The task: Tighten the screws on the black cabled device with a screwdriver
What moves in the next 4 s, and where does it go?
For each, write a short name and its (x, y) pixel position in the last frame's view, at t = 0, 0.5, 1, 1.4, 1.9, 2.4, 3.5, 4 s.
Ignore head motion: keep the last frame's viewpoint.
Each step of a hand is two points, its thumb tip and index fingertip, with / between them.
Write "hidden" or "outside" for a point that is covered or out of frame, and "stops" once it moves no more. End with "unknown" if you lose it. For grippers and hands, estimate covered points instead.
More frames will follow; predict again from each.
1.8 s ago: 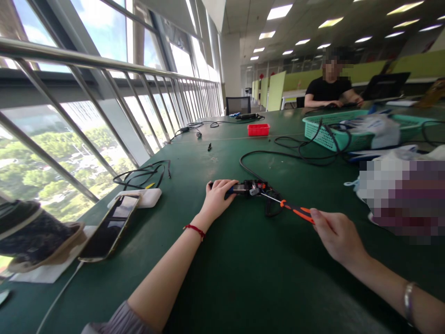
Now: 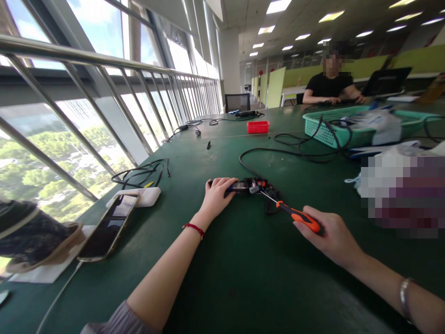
orange and black screwdriver: (291, 211) (296, 199) (293, 205) stops
right hand: (293, 222)/(309, 232) (310, 205)/(311, 219) (307, 215)/(308, 218) (307, 212)/(312, 227) (303, 215)/(308, 228) (302, 216)/(307, 231) (297, 219)/(300, 228) (302, 209)/(318, 238)

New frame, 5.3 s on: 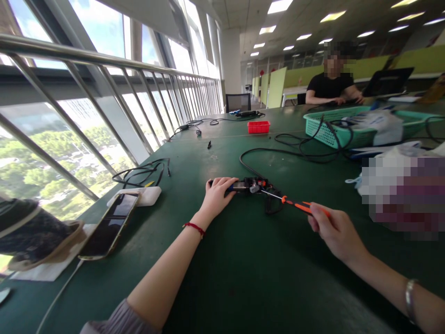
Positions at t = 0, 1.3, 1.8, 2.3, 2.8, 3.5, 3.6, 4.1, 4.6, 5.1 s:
right hand: (309, 205)/(314, 227) (302, 213)/(309, 224) (301, 213)/(313, 232) (298, 215)/(311, 232) (299, 215)/(309, 225) (298, 215)/(308, 227) (300, 213)/(308, 225) (312, 201)/(311, 215) (311, 203)/(312, 221) (308, 208)/(309, 212)

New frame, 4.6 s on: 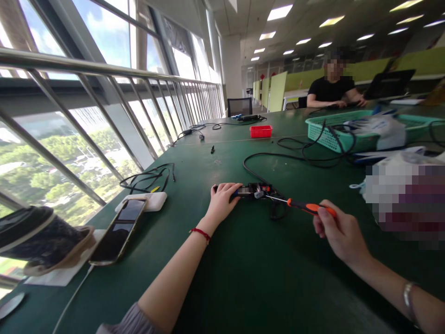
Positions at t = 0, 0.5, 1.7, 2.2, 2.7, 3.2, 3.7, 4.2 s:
right hand: (318, 210)/(319, 227) (314, 215)/(315, 219) (313, 216)/(312, 214) (314, 213)/(315, 224) (311, 217)/(321, 232) (306, 218)/(313, 227) (307, 218)/(312, 224) (305, 219)/(310, 224)

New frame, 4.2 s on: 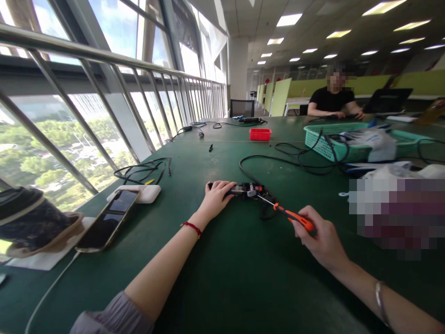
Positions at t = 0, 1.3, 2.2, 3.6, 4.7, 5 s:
orange and black screwdriver: (286, 212) (287, 207) (286, 209) (292, 202) (289, 202) (288, 210)
right hand: (290, 221)/(295, 226) (303, 212)/(303, 225) (296, 218)/(301, 227) (309, 210)/(304, 199) (304, 211)/(301, 203) (300, 214)/(306, 227)

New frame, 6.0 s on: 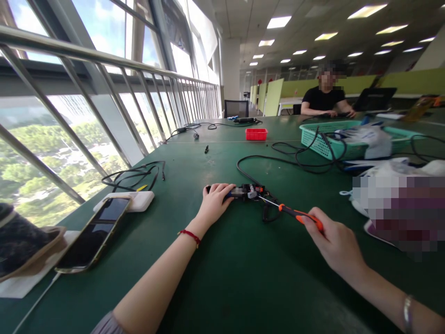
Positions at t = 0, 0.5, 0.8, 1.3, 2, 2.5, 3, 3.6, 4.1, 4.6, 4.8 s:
right hand: (303, 219)/(308, 229) (311, 216)/(312, 224) (307, 220)/(309, 226) (305, 220)/(311, 235) (306, 222)/(309, 223) (305, 221)/(307, 226) (306, 219)/(307, 222) (304, 222)/(307, 223) (304, 223)/(308, 222) (305, 223)/(307, 220) (303, 223)/(309, 241)

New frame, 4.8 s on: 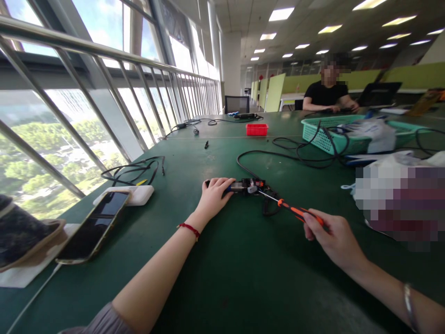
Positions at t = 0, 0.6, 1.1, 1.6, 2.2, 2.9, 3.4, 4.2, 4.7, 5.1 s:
right hand: (302, 215)/(309, 233) (300, 217)/(307, 236) (298, 218)/(306, 237) (299, 217)/(307, 235) (300, 219)/(305, 226) (299, 218)/(307, 237) (299, 220)/(306, 237) (302, 217)/(305, 218) (298, 221)/(303, 226) (300, 219)/(305, 225)

